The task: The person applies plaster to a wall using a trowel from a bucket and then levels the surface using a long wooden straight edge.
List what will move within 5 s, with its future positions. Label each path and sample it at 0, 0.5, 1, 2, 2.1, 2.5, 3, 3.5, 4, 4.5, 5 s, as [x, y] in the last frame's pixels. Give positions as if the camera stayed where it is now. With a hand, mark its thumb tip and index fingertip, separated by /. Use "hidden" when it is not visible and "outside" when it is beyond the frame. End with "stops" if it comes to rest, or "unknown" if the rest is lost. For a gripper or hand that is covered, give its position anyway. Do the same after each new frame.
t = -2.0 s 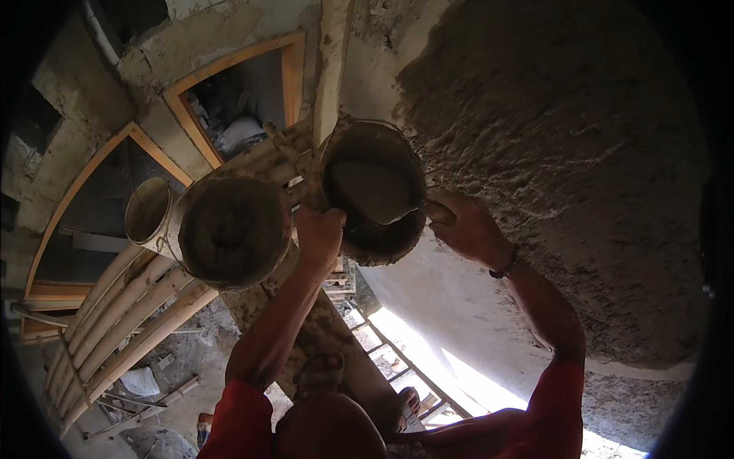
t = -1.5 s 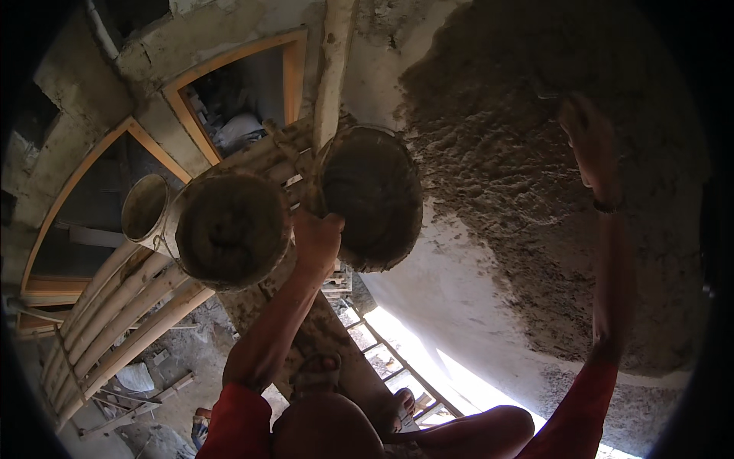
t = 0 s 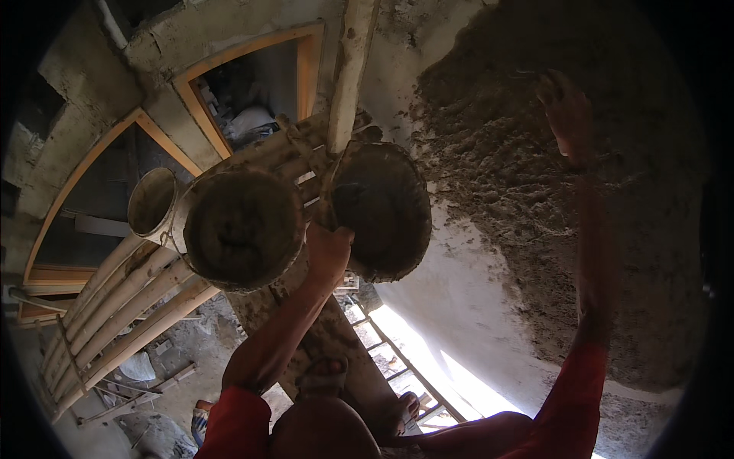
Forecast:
plaster-coated bucket with wire handle: [376, 211] [397, 215] [396, 197] [421, 215] [433, 219] [462, 240] [426, 213] [421, 217] [445, 268] [475, 287] [495, 282]
wooden-handled trowel: [524, 76] [433, 216] [414, 224] [491, 213] [479, 216] [454, 262] [534, 212] [572, 190] [505, 311] [537, 333] [492, 296]
left hand: [351, 229]/[345, 207] [372, 232]/[359, 197] [361, 219]/[361, 198] [384, 233]/[385, 193] [390, 234]/[390, 196] [422, 248]/[428, 209] [372, 233]/[369, 197] [362, 232]/[358, 207] [428, 251]/[420, 242] [458, 272]/[446, 247] [469, 265]/[463, 237]
right hand: [541, 84]/[550, 68] [459, 233]/[455, 223] [441, 242]/[438, 219] [517, 231]/[519, 213] [506, 238]/[507, 228] [468, 281]/[466, 265] [579, 242]/[580, 200] [586, 221]/[584, 202] [502, 328]/[503, 313] [536, 351]/[532, 347] [508, 315]/[509, 309]

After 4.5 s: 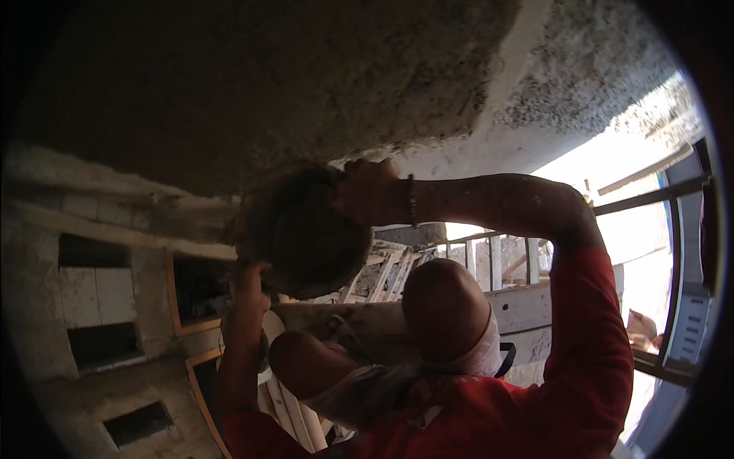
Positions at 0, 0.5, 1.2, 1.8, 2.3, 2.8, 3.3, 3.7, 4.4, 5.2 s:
plaster-coated bucket with wire handle: [305, 232] [264, 248] [189, 279] [193, 286] [197, 270] [198, 256] [208, 258] [218, 262] [199, 263] [185, 272]
wooden-handled trowel: [327, 207] [285, 243] [172, 276] [134, 177] [221, 245] [188, 247] [109, 96] [223, 206] [220, 255] [94, 162]
left hand: [266, 263]/[261, 256] [243, 271]/[238, 262] [187, 308]/[181, 297] [191, 311]/[185, 299] [187, 286]/[185, 280] [193, 288]/[190, 281] [205, 288]/[199, 277] [213, 283]/[205, 270] [199, 286]/[190, 275] [194, 298]/[187, 291]
right hand: [352, 206]/[355, 203] [302, 233]/[302, 228] [173, 265]/[163, 245] [132, 174]/[136, 157] [228, 225]/[225, 224] [198, 230]/[185, 219] [113, 95]/[118, 71] [225, 188]/[222, 184] [235, 246]/[220, 237] [92, 157]/[92, 144]

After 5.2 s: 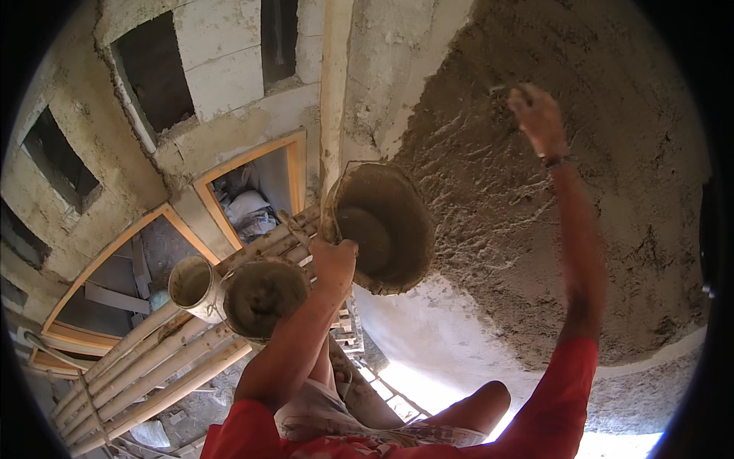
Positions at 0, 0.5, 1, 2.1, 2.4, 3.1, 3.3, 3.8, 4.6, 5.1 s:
plaster-coated bucket with wire handle: [380, 226] [390, 234] [402, 236] [388, 223] [402, 234] [414, 224] [404, 223] [404, 227] [418, 228] [417, 243]
wooden-handled trowel: [499, 90] [445, 225] [407, 263] [503, 147] [444, 223] [432, 241] [458, 211] [579, 101] [423, 233] [439, 228]
left hand: [350, 247]/[347, 230] [371, 248]/[366, 225] [376, 250]/[369, 221] [362, 243]/[358, 221] [381, 247]/[371, 220] [385, 244]/[381, 221] [373, 240]/[369, 217] [373, 243]/[370, 220] [394, 253]/[392, 227] [391, 256]/[390, 227]
right hand: [515, 97]/[517, 90] [469, 229]/[468, 222] [425, 274]/[421, 255] [519, 160]/[517, 144] [467, 229]/[466, 225] [461, 256]/[458, 232] [495, 226]/[496, 206] [597, 113]/[598, 99] [432, 246]/[438, 236] [455, 238]/[454, 229]

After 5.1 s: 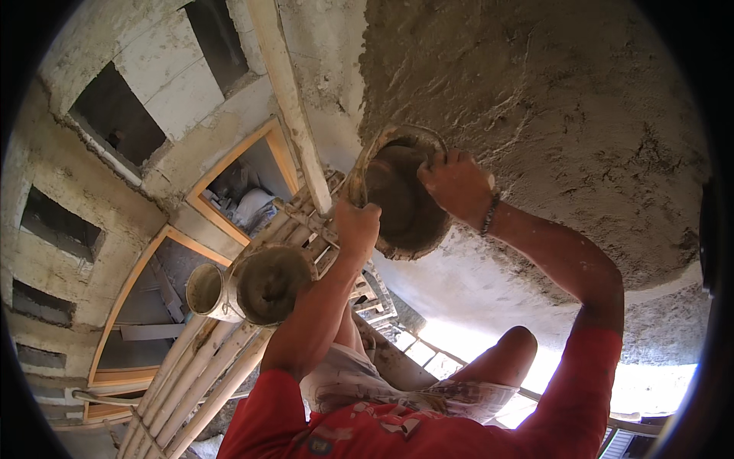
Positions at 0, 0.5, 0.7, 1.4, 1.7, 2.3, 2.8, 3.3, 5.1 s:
plaster-coated bucket with wire handle: [398, 192] [401, 182] [400, 180] [391, 136] [355, 96] [307, 50] outside outside hidden
wooden-handled trowel: [417, 172] [438, 153] [430, 168] [423, 160] [415, 18] outside outside outside hidden
left hand: [374, 211]/[368, 183] [373, 204]/[365, 178] [378, 205]/[370, 177] [358, 172]/[345, 149] [312, 146]/[300, 126] [229, 112]/[225, 93] outside outside unknown
right hand: [437, 178]/[434, 169] [455, 164]/[458, 160] [452, 183]/[453, 180] [456, 176]/[448, 151] [494, 27]/[466, 3] outside outside [513, 8]/outside unknown

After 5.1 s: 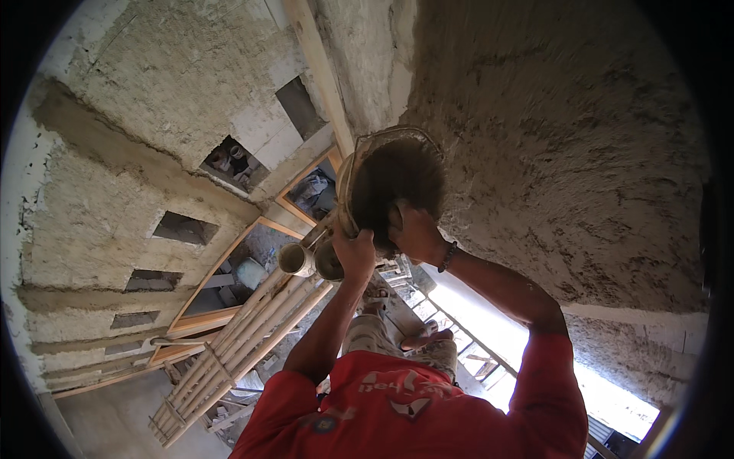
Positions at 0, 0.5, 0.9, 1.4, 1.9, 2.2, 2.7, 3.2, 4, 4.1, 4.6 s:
plaster-coated bucket with wire handle: [390, 189] [404, 196] [422, 205] [439, 207] [443, 211] [443, 207] [416, 197] [351, 205] [382, 207] [387, 200] [402, 179]
wooden-handled trowel: [392, 210] [428, 184] [431, 205] [470, 201] [492, 195] [476, 205] [420, 222] [410, 218] [437, 244] [421, 247] [392, 201]
left hand: [367, 229]/[356, 210] [366, 223]/[357, 200] [383, 232]/[376, 203] [411, 232]/[405, 207] [421, 240]/[414, 217] [419, 242]/[407, 209] [391, 231]/[381, 209] [331, 239]/[317, 223] [355, 242]/[344, 223] [361, 238]/[348, 219] [369, 220]/[360, 198]
right hand: [395, 227]/[396, 208] [445, 210]/[440, 198] [449, 237]/[442, 223] [482, 231]/[478, 213] [502, 218]/[503, 207] [480, 224]/[483, 222] [440, 242]/[440, 221] [443, 239]/[439, 209] [458, 256]/[453, 247] [436, 260]/[428, 255] [393, 218]/[395, 201]

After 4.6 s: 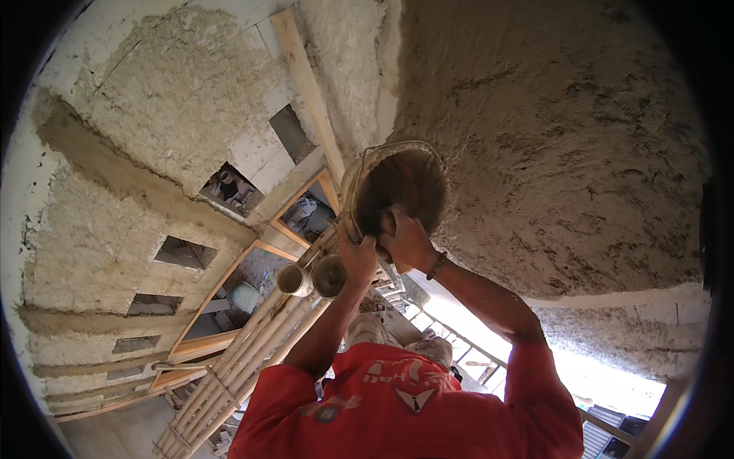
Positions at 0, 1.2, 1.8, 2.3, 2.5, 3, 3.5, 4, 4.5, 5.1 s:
plaster-coated bucket with wire handle: [395, 197] [418, 209] [426, 209] [439, 211] [437, 210] [441, 212] [433, 209] [412, 194] [338, 204] [361, 211]
wooden-handled trowel: [387, 217] [444, 204] [444, 226] [446, 242] [498, 208] [488, 207] [458, 212] [417, 220] [414, 201] [497, 177]
left hand: [368, 235]/[358, 216] [388, 234]/[382, 211] [400, 237]/[393, 214] [416, 241]/[408, 219] [415, 240]/[406, 218] [421, 244]/[409, 218] [412, 238]/[400, 209] [383, 227]/[369, 204] [318, 243]/[301, 224] [336, 246]/[323, 229]
right hand: [388, 232]/[390, 217] [457, 228]/[452, 216] [460, 242]/[455, 225] [466, 254]/[465, 248] [504, 236]/[505, 226] [488, 224]/[493, 217] [473, 222]/[474, 222] [437, 226]/[436, 219] [459, 219]/[452, 188] [515, 191]/[512, 185]

